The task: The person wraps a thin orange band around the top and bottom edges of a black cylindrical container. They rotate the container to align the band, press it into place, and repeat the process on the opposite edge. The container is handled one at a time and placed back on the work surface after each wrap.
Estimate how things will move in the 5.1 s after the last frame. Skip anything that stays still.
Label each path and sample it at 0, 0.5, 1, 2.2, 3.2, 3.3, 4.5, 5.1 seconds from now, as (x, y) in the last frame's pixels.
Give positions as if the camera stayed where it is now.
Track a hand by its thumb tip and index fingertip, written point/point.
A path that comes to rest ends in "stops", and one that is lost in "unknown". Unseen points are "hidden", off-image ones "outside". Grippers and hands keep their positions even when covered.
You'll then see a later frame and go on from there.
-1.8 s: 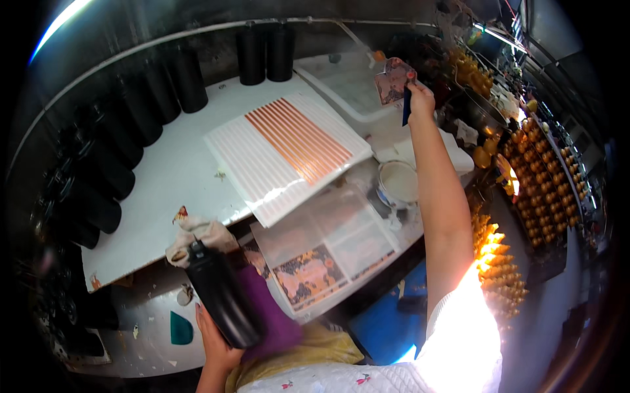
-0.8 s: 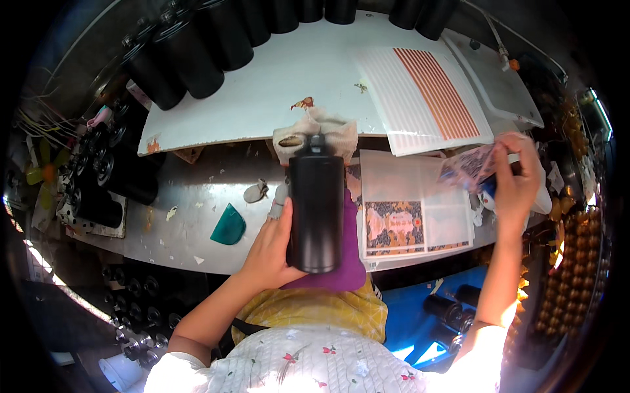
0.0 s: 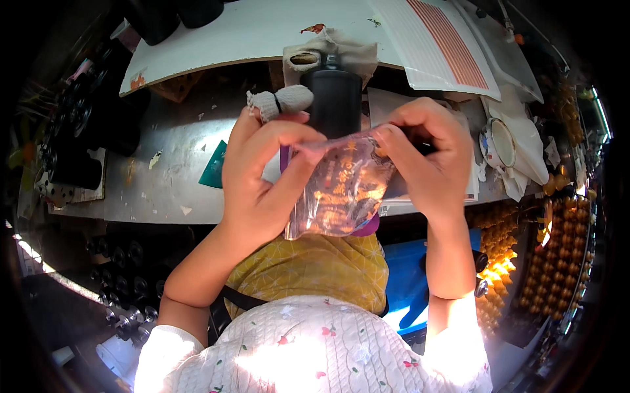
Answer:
black cylindrical bottle: (333, 123) (333, 123) (333, 123) (332, 136) (332, 129) (333, 129) (326, 136) (333, 135)
gold-printed transparent decal: (340, 185) (333, 148) (333, 143) (330, 146) (333, 143) (334, 143) (339, 143) (331, 144)
dark blue squeegee: (402, 179) (375, 144) (373, 140) hidden hidden hidden hidden hidden
left hand: (320, 163)/(314, 140) (305, 98)/(303, 106) (306, 92)/(303, 98) (309, 176)/(301, 116) (331, 164)/(306, 94) (332, 163)/(305, 94) (295, 189)/(298, 135) (314, 178)/(302, 116)
right hand: (378, 131)/(387, 131) (352, 97)/(361, 101) (357, 87)/(364, 94) (354, 190)/(368, 124) (340, 173)/(365, 96) (339, 171)/(365, 93) (362, 189)/(381, 126) (351, 180)/(368, 115)

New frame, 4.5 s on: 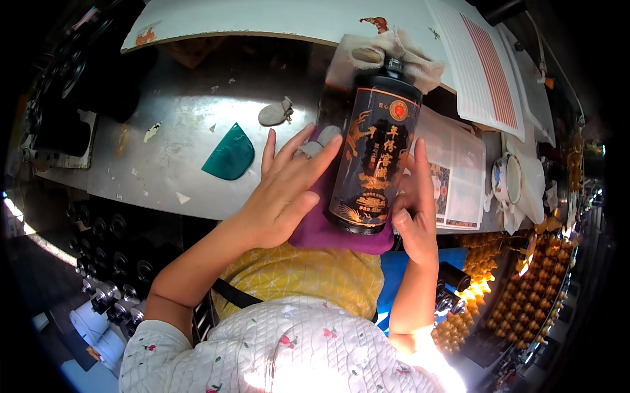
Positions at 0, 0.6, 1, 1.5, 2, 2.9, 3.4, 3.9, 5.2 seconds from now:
black cylindrical bottle: (374, 152) (376, 154) (381, 154) (383, 154) (382, 151) (347, 143) (374, 154) (378, 154) (381, 153)
gold-printed transparent decal: (376, 157) (383, 162) (389, 163) (392, 162) (390, 158) (341, 143) (379, 160) stops
dark blue squeegee: hidden hidden hidden hidden hidden (401, 265) hidden hidden (387, 228)
left hand: (322, 201)/(331, 137) (348, 195)/(344, 118) (363, 186)/(359, 106) (360, 184)/(331, 93) (365, 189)/(330, 91) (331, 216)/(302, 132) (348, 224)/(344, 132) (345, 195)/(340, 118) (239, 179)/(227, 136)
right hand: (392, 213)/(416, 145) (383, 202)/(414, 134) (374, 190)/(407, 121) (372, 194)/(415, 126) (364, 187)/(415, 118) (394, 213)/(401, 158) (394, 198)/(387, 161) (375, 213)/(405, 147) (395, 231)/(394, 207)

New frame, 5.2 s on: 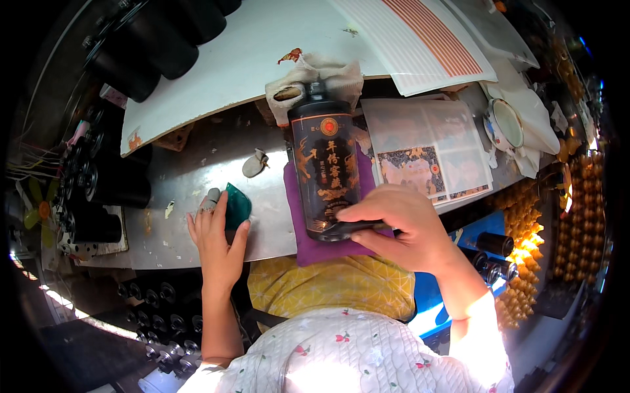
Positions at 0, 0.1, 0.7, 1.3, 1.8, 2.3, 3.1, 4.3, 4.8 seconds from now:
gold-printed transparent decal: (329, 172) (329, 172) (324, 174) (324, 172) (319, 172) (316, 173) (328, 175) stops
dark blue squeegee: (356, 228) (356, 218) (352, 166) (376, 185) (334, 171) (353, 160) (392, 204) (362, 146) (360, 178)
teal green squeegee: (236, 207) (236, 207) (236, 207) (236, 207) (236, 207) (236, 207) (242, 205) (286, 143) (297, 177)
left hand: (245, 225)/(225, 195) (260, 234)/(236, 196) (344, 236)/(287, 165) (337, 235)/(282, 168) (327, 228)/(280, 167) (323, 226)/(274, 166) (264, 219)/(235, 184) (301, 144)/(287, 117) (318, 182)/(298, 152)
right hand: (369, 227)/(352, 209) (343, 181)/(328, 158) (353, 175)/(360, 157) (375, 186)/(392, 176) (345, 192)/(353, 181) (353, 172)/(371, 165) (376, 219)/(398, 197) (357, 144)/(363, 115) (360, 178)/(367, 147)

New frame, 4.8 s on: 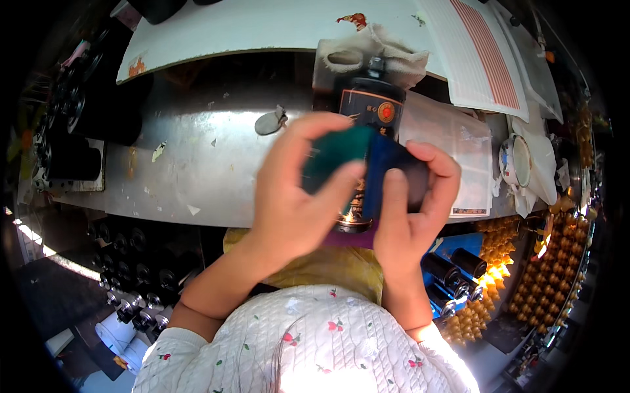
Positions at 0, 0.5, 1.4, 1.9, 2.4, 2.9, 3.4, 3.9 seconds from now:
black cylindrical bottle: (364, 152) (364, 152) (364, 152) (364, 152) (362, 154) (366, 148) (365, 155) (341, 151)
gold-printed transparent decal: (362, 165) (362, 165) (362, 165) (362, 165) (367, 156) (376, 149) (371, 161) (341, 157)
dark blue squeegee: (396, 175) (401, 180) (393, 193) (396, 190) (329, 235) (326, 242) (398, 205) (443, 184)
teal green squeegee: (337, 157) (309, 156) (339, 175) (281, 140) hidden hidden hidden hidden
left hand: (352, 167)/(342, 128) (329, 156)/(314, 126) (353, 180)/(346, 147) (291, 143)/(284, 119) (326, 218)/(324, 164) (338, 220)/(330, 165) (346, 229)/(331, 154) (331, 234)/(296, 137)
right hand: (395, 175)/(414, 146) (399, 176)/(419, 155) (389, 188)/(411, 165) (388, 192)/(418, 163) (339, 258)/(330, 244) (330, 250)/(323, 233) (393, 214)/(405, 193) (464, 164)/(461, 161)

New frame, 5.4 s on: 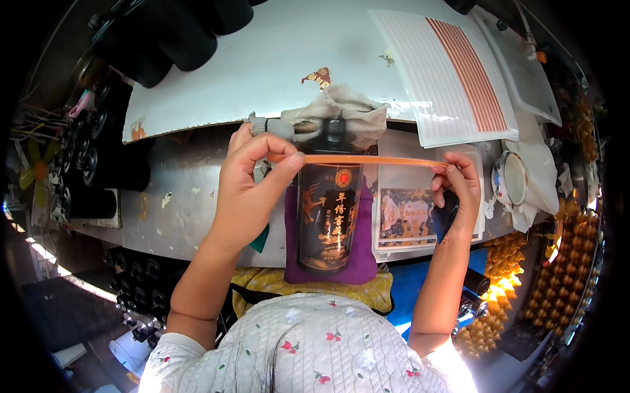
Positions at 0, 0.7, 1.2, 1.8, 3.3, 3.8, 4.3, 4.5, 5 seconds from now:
gold-printed transparent decal: (330, 214) (330, 214) (330, 214) hidden (301, 199) (302, 199) hidden hidden hidden
dark blue squeegee: (444, 216) (445, 209) (447, 209) (448, 207) (421, 218) (427, 231) (404, 212) (391, 216) (385, 246)
thin orange band: (369, 160) (367, 158) (376, 159) (377, 158) (361, 158) (363, 164) (372, 156) (343, 158) (333, 174)
left hand: (299, 161)/(291, 167) (308, 157)/(299, 158) (283, 165)/(268, 149) (362, 230)/(349, 159) (337, 230)/(299, 155) (334, 229)/(293, 149) (348, 227)/(358, 167) (345, 230)/(286, 149) (333, 230)/(284, 147)
right hand: (451, 165)/(448, 155) (451, 163)/(449, 154) (453, 162)/(451, 155) (454, 160)/(452, 152) (425, 161)/(431, 154) (433, 173)/(443, 165) (409, 154)/(409, 149) (394, 157)/(399, 150) (376, 186)/(384, 175)

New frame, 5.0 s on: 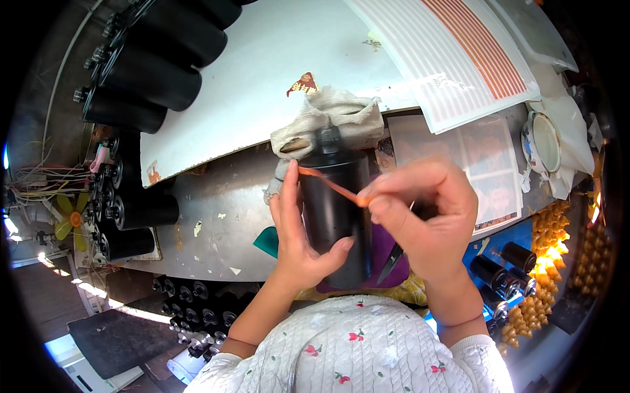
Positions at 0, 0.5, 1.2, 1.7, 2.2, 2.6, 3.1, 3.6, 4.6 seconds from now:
dark blue squeegee: (392, 261) (406, 221) (393, 219) (382, 218) hidden hidden hidden hidden hidden
thin orange band: (335, 187) (348, 168) (348, 166) (337, 168) (334, 171) stops
left hand: (352, 239)/(286, 165) (350, 241)/(293, 171) (365, 236)/(326, 171) (354, 238)/(299, 172) (347, 234)/(281, 168) (342, 230)/(285, 168) (337, 227)/(283, 166) (340, 231)/(280, 167) (336, 232)/(291, 172)
right hand: (375, 196)/(382, 183) (396, 160)/(402, 150) (382, 156)/(385, 146) (374, 159)/(377, 146) (353, 209)/(345, 173) (350, 212)/(350, 169) (345, 214)/(344, 167) (347, 219)/(349, 174) (351, 214)/(364, 157)

